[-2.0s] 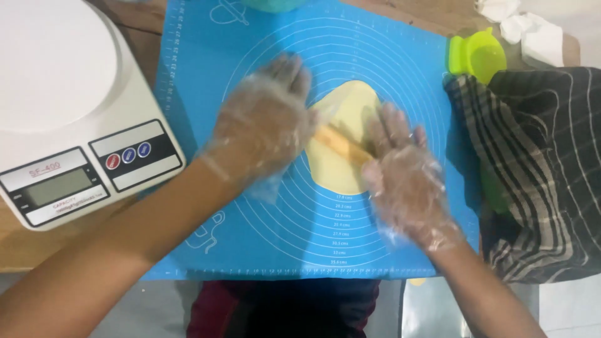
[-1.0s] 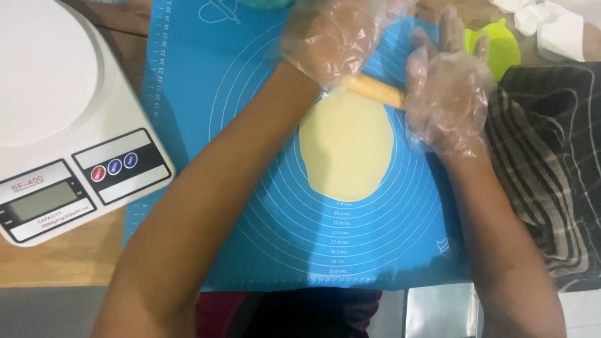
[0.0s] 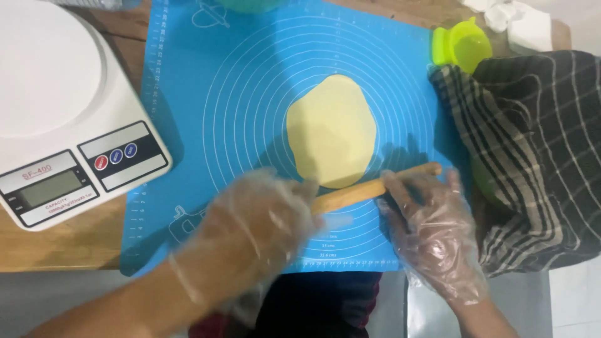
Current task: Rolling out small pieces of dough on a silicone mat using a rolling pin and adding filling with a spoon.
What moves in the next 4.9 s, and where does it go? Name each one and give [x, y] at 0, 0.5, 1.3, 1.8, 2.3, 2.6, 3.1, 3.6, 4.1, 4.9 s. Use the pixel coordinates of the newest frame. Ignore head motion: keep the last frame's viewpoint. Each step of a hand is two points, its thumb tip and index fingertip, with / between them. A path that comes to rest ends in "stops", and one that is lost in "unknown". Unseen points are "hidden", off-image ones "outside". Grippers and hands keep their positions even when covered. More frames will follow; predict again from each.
wooden rolling pin: [362, 192] [385, 182] [420, 134] [370, 203] stops
flat yellow dough piece: [332, 131] [335, 135] [342, 137] [342, 143] [346, 170] [341, 166] [323, 160] [320, 157] [318, 160] [316, 179]
lime green dumpling mold: [463, 47] [463, 47] [463, 47] [463, 47] [435, 45] [418, 44] [390, 42] [387, 54] [389, 63] [285, 192]
left hand: [308, 228]/[317, 196] [327, 70]/[323, 72] [353, 104]/[351, 102] [384, 127]/[368, 127] [364, 98]/[374, 102] [373, 91]/[381, 120] [367, 135]/[360, 135] [372, 128]/[366, 131] [367, 132]/[382, 141] [326, 145]/[348, 152]
right hand: [386, 205]/[391, 177] [413, 211]/[414, 190] [419, 159]/[441, 134] [444, 85]/[449, 59] [444, 31]/[456, 31] [450, 44]/[442, 46] [384, 79]/[385, 65] [402, 65]/[417, 48] [395, 80]/[399, 52] [357, 168]/[341, 129]

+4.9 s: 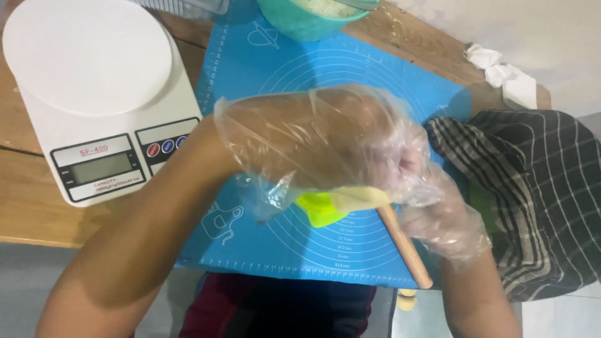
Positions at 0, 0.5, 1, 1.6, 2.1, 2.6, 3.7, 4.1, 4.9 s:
wooden rolling pin: [394, 228] [394, 228] [394, 228] [429, 199] [457, 199] [452, 193] stops
flat yellow dough piece: [359, 195] [321, 204] [320, 182] [321, 183] [321, 182] [318, 182] [328, 186] [335, 190] [328, 192]
lime green dumpling mold: [322, 205] [322, 198] [322, 190] stops
left hand: [377, 166]/[391, 175] [330, 156]/[341, 159] [329, 127]/[333, 145] [325, 129]/[328, 128] [332, 131]/[334, 136] [340, 135]/[337, 139] [348, 144]/[355, 145] [351, 145]/[359, 146] [321, 147]/[334, 146]
right hand: [392, 190]/[379, 155] [355, 203]/[342, 189] [364, 180]/[366, 154] [419, 174]/[432, 160] [429, 174]/[440, 157] [342, 177]/[345, 161] [358, 176]/[365, 176] [361, 177]/[372, 164] [355, 177]/[345, 148]

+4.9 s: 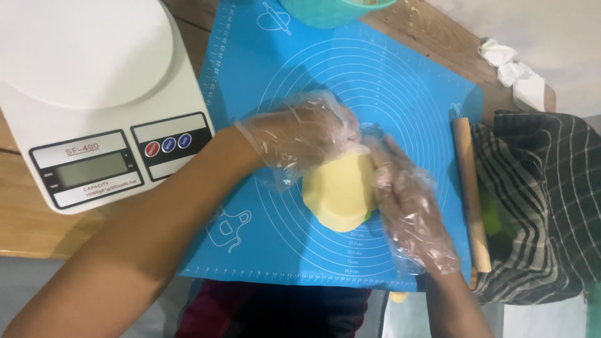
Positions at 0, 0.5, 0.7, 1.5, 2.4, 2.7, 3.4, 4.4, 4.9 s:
left hand: [335, 138]/[347, 138] [332, 170]/[351, 138] [344, 182]/[346, 133] [321, 206]/[347, 146] [321, 179]/[344, 144] [315, 181]/[341, 141] [314, 189]/[347, 149] [339, 175]/[356, 148] [359, 21]/[339, 38]
right hand: [377, 173]/[364, 141] [374, 212]/[378, 170] [343, 245]/[355, 195] [357, 237]/[373, 186] [337, 262]/[360, 206] [324, 259]/[341, 209] [330, 260]/[348, 207] [370, 232]/[391, 177] [357, 222]/[383, 163]

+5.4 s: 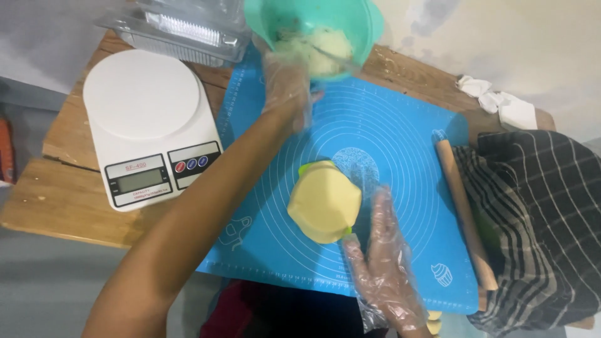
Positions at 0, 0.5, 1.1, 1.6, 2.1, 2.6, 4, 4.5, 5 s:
teal bowl of filling: [313, 33] [312, 82] [326, 100] [329, 102] [326, 104] [334, 99] [322, 98] stops
metal spoon: [331, 56] [306, 105] [305, 115] [314, 105] [298, 126] [290, 137] [298, 114] [230, 92] [307, 126]
left hand: [300, 64]/[272, 46] [288, 137]/[248, 107] [290, 142]/[274, 120] [298, 153]/[271, 126] [291, 151]/[272, 121] [286, 157]/[288, 133] [303, 163]/[279, 134] [309, 166]/[287, 143] [293, 152]/[277, 126]
right hand: [349, 237]/[385, 187] [341, 166]/[348, 148] [312, 137]/[308, 142] [367, 165]/[340, 130] [326, 159]/[314, 148] [316, 207]/[312, 144] [320, 139]/[305, 115] [303, 164]/[269, 145] [334, 163]/[332, 174]

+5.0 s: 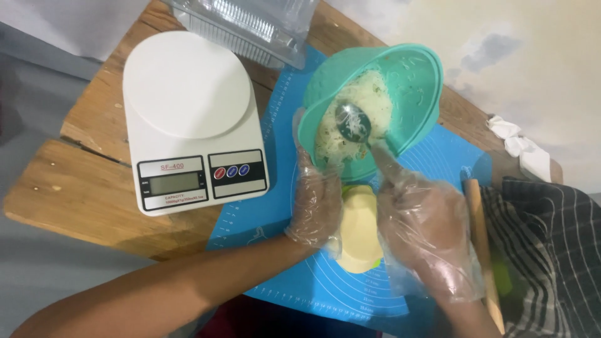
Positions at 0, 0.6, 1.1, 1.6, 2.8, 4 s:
teal bowl of filling: [371, 111] [366, 110] [373, 109] [367, 103] [371, 103] [371, 97]
metal spoon: [367, 143] [326, 141] [348, 136] [397, 106] [343, 138] [399, 110]
left hand: [332, 161]/[314, 129] [317, 155]/[343, 142] [316, 145]/[331, 121] [334, 167]/[309, 133] [307, 144]/[334, 128] [343, 169]/[341, 138]
right hand: [389, 186]/[385, 196] [336, 181]/[324, 137] [378, 183]/[360, 181] [421, 141]/[411, 114] [369, 240]/[364, 190] [424, 148]/[408, 123]

